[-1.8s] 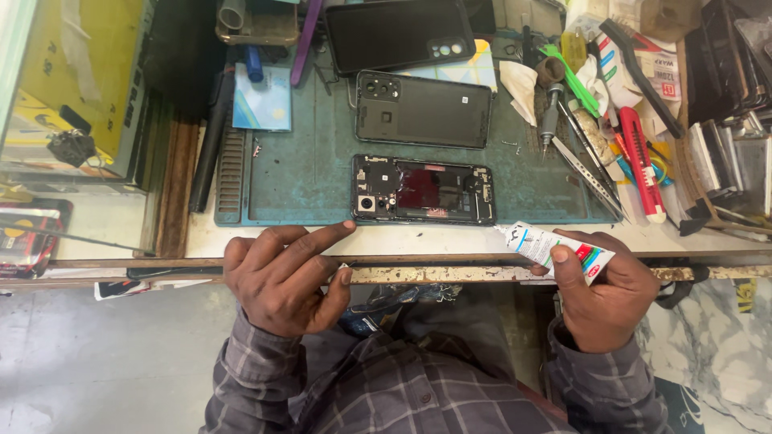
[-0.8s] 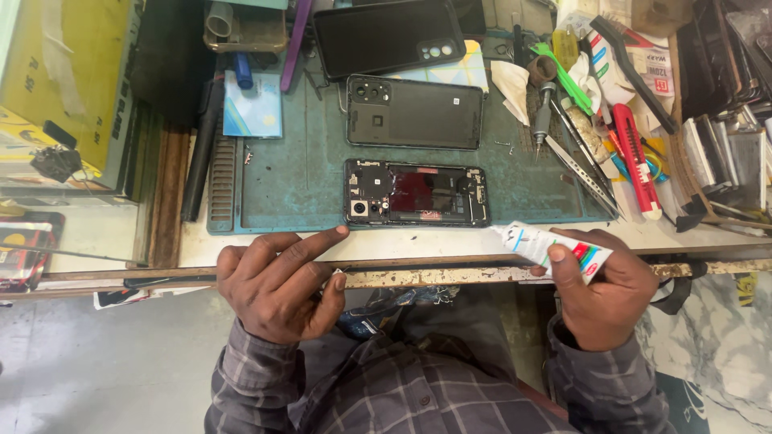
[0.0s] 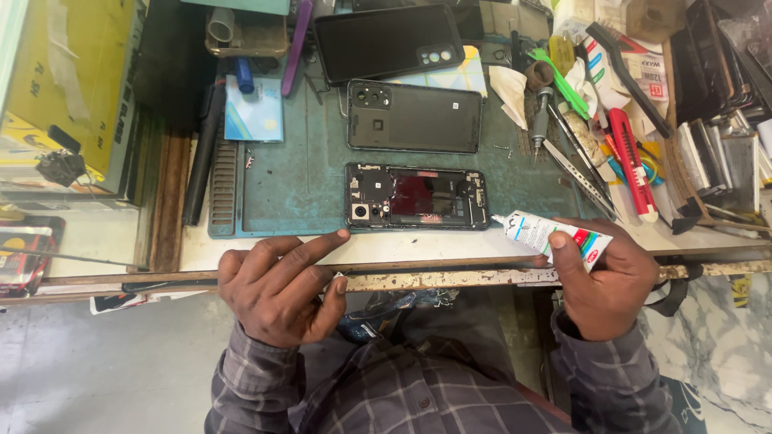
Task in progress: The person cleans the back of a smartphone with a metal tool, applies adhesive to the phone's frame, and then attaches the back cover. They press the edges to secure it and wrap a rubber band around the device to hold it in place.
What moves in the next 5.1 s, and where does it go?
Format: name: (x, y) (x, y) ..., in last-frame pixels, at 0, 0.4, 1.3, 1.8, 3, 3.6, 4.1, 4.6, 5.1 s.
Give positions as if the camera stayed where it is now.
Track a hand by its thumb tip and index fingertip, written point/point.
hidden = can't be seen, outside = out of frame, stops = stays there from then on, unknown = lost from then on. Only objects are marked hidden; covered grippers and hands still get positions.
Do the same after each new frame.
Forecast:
white adhesive tube: (554, 237) (551, 226) (556, 235) (549, 211) (547, 198) (545, 186) (537, 181) (530, 150) (420, 113)
right hand: (558, 237)/(556, 224) (554, 225)/(551, 216) (562, 233)/(560, 224) (552, 208)/(551, 201) (550, 196)/(549, 187) (548, 181)/(548, 172) (542, 177)/(542, 172) (535, 146)/(529, 141) (422, 115)/(414, 102)

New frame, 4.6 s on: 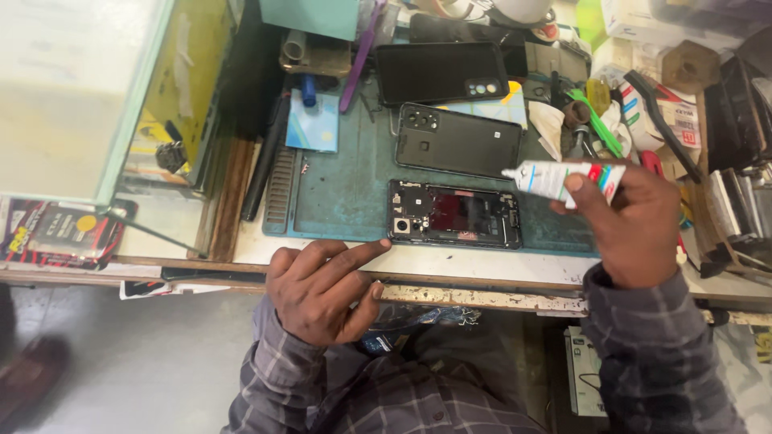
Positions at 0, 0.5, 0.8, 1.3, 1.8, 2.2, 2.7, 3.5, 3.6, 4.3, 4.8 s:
white adhesive tube: (566, 181) (469, 137) (441, 166) (429, 184) (431, 177) (431, 171) (432, 161) (436, 146) (437, 144) (454, 136) (454, 149)
right hand: (571, 177)/(565, 173) (472, 139)/(464, 126) (439, 169)/(431, 156) (425, 192)/(418, 180) (426, 183)/(421, 172) (427, 176)/(423, 164) (427, 164)/(426, 157) (432, 149)/(435, 141) (433, 146)/(437, 136) (455, 137)/(454, 134) (456, 149)/(453, 142)

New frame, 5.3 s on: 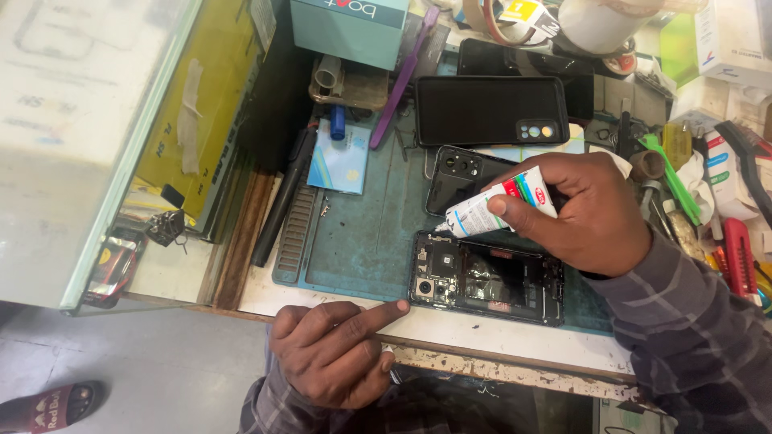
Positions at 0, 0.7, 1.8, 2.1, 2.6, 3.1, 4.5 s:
white adhesive tube: (498, 205) (516, 206) (541, 212) (544, 213) (555, 214) (560, 218) (598, 222)
left hand: (385, 340)/(355, 360) (387, 339)/(356, 359) (384, 339)/(357, 359) (386, 340)/(359, 358) (383, 338)/(357, 358) (385, 339)/(360, 355) (384, 338)/(366, 347)
right hand: (497, 205)/(495, 194) (514, 209)/(515, 199) (534, 212)/(540, 204) (534, 213)/(542, 205) (549, 217)/(555, 213) (551, 219)/(558, 215) (588, 227)/(593, 220)

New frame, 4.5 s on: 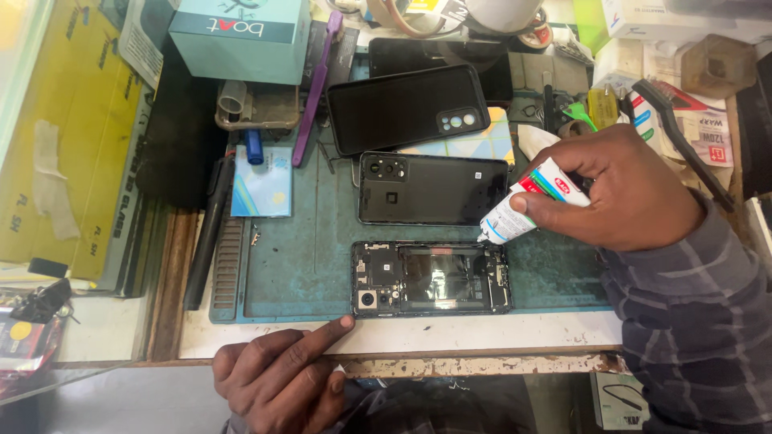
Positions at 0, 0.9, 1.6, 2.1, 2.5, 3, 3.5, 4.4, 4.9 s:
white adhesive tube: (531, 204) (551, 204) (559, 212) (559, 211) (563, 168) (574, 173) (590, 180) (575, 197) (577, 193)
small white tube cap: (339, 368) (338, 369) (337, 368) (335, 369) (368, 327) (437, 237) (455, 231) (475, 267) (485, 270)
left hand: (337, 358)/(324, 369) (336, 357)/(330, 356) (337, 358)/(324, 371) (331, 357)/(318, 371) (329, 360)/(325, 324) (454, 260)/(437, 217) (478, 251)/(462, 222) (492, 274)/(470, 263) (500, 279)/(480, 268)
right hand: (521, 210)/(527, 203) (542, 209)/(538, 202) (546, 218)/(549, 209) (549, 218)/(552, 205) (522, 168)/(516, 155) (503, 168)/(500, 146) (597, 197)/(602, 168) (596, 216)/(596, 169) (592, 205)/(599, 166)

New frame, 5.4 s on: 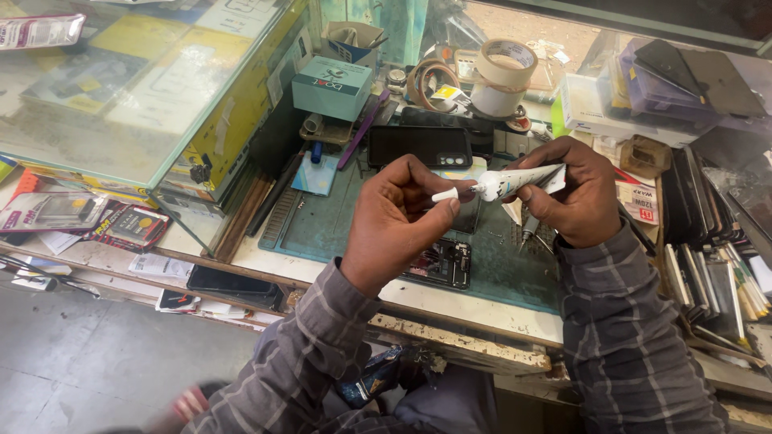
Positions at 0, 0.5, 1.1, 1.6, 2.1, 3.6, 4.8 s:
small white tube cap: (445, 194) (443, 195) (438, 193) (440, 201) (441, 199) (428, 181) (430, 184)
left hand: (453, 200)/(442, 193) (453, 201)/(439, 195) (447, 199)/(431, 195) (449, 205)/(432, 201) (448, 206)/(435, 200) (436, 186)/(429, 181) (439, 190)/(433, 182)
right hand: (524, 191)/(528, 167) (522, 189)/(527, 167) (519, 191)/(521, 170) (517, 191)/(510, 174) (519, 192)/(512, 173) (514, 191)/(515, 167) (513, 191)/(518, 165)

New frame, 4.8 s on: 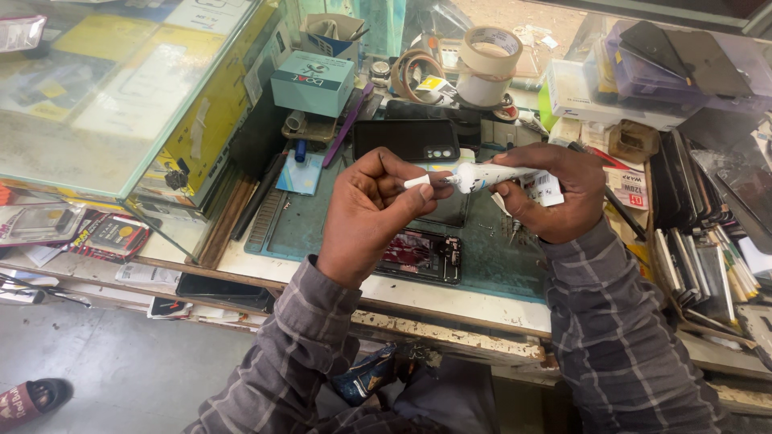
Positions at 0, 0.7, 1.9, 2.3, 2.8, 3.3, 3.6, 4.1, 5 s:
white adhesive tube: (499, 176) (496, 176) (502, 177) (489, 186) (481, 186) (496, 185) (546, 135) (545, 159) (542, 162)
small white tube cap: (416, 181) (416, 181) (417, 181) (436, 187) (436, 182) (447, 185) (484, 125) (514, 144) (505, 143)
black phone back cover: (448, 211) (448, 211) (448, 211) (448, 211) (448, 211) (448, 211) (448, 211) (448, 211) (366, 200)
left hand: (425, 187)/(419, 180) (425, 186)/(418, 178) (426, 186)/(416, 181) (441, 192)/(436, 186) (440, 176)/(423, 187) (456, 189)/(434, 189) (420, 198)/(414, 159) (322, 219)/(319, 214) (311, 224)/(307, 225)
right hand: (502, 185)/(506, 159) (501, 187)/(505, 160) (502, 184)/(506, 157) (499, 191)/(499, 164) (487, 193)/(485, 170) (496, 191)/(491, 166) (556, 150)/(556, 132) (569, 149)/(574, 145) (428, 201)/(427, 175)

